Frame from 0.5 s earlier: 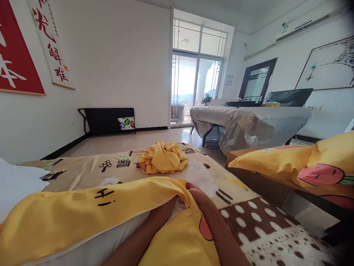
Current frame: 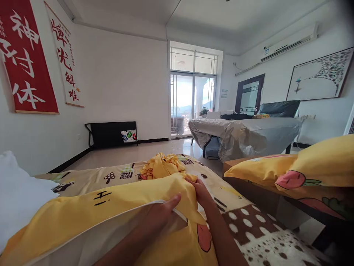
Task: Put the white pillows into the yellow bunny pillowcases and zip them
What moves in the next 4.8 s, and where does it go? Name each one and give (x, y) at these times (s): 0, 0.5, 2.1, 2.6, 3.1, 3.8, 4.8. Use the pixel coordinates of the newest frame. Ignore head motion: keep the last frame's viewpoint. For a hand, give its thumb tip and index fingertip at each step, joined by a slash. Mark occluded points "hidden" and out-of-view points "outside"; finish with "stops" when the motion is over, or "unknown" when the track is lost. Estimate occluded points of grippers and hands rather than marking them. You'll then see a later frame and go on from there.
yellow bunny pillowcase with "Hi" print: (113, 205) (117, 209) (119, 258) (53, 233) (62, 256) outside (99, 245)
white pillow: (100, 238) outside outside outside outside hidden outside
left hand: (179, 193)/(186, 199) outside/(194, 265) (61, 216)/(56, 226) unknown
right hand: (183, 180)/(182, 181) (181, 156)/(180, 153) (234, 118)/(259, 125) (212, 130)/(221, 138) (187, 130)/(197, 137) (191, 207)/(184, 195) (172, 211)/(169, 192)

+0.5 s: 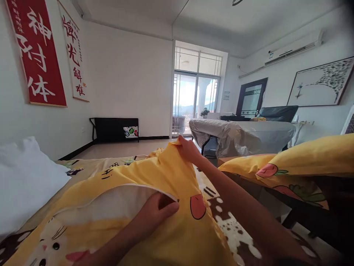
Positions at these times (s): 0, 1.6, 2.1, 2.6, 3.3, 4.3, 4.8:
yellow bunny pillowcase with "Hi" print: (130, 179) (137, 197) (92, 185) (100, 196) (128, 228) (122, 193) (119, 199)
white pillow: (113, 205) (118, 265) (82, 237) (95, 247) hidden (122, 226) hidden
left hand: (184, 211)/(183, 212) (95, 177)/(90, 184) unknown
right hand: (179, 146)/(179, 144) (216, 116)/(233, 122) (203, 124)/(209, 131) (184, 124)/(191, 129) (183, 179)/(179, 172) (170, 185)/(168, 173) (166, 182)/(164, 182)

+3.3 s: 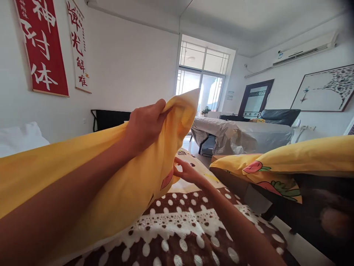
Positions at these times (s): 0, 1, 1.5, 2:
yellow bunny pillowcase with "Hi" print: (113, 199) (113, 174) (110, 179) (106, 184)
left hand: (167, 111)/(161, 120) (157, 110)/(147, 115) (159, 114)/(146, 119) (156, 114)/(142, 119)
right hand: (170, 167)/(168, 162) (158, 173)/(159, 163) (156, 171)/(154, 171) (158, 173)/(159, 167)

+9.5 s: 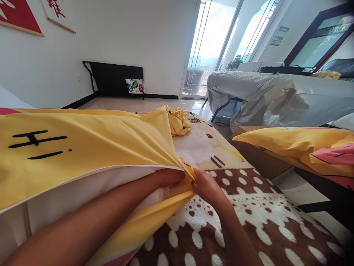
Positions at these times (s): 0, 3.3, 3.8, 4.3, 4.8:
yellow bunny pillowcase with "Hi" print: (88, 148) (82, 154) (82, 151) stops
white pillow: (83, 191) (83, 198) (83, 191) (81, 192) (79, 193)
left hand: (186, 174)/(186, 176) (182, 168)/(181, 162) (176, 176)/(181, 168) unknown
right hand: (196, 183)/(191, 181) (182, 166)/(181, 161) (183, 171)/(183, 164) (186, 170)/(182, 166) (183, 167)/(182, 165)

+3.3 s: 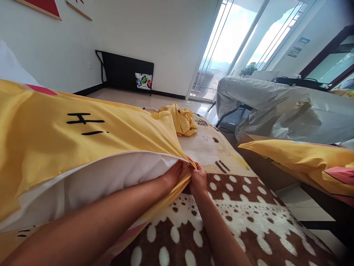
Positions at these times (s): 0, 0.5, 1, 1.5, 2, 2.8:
left hand: (188, 168)/(187, 162) (181, 175)/(187, 167) unknown
right hand: (189, 165)/(188, 161) (189, 171)/(189, 164) (193, 170)/(188, 165) (190, 167)/(188, 165) (194, 173)/(190, 169) (191, 167)/(188, 165)

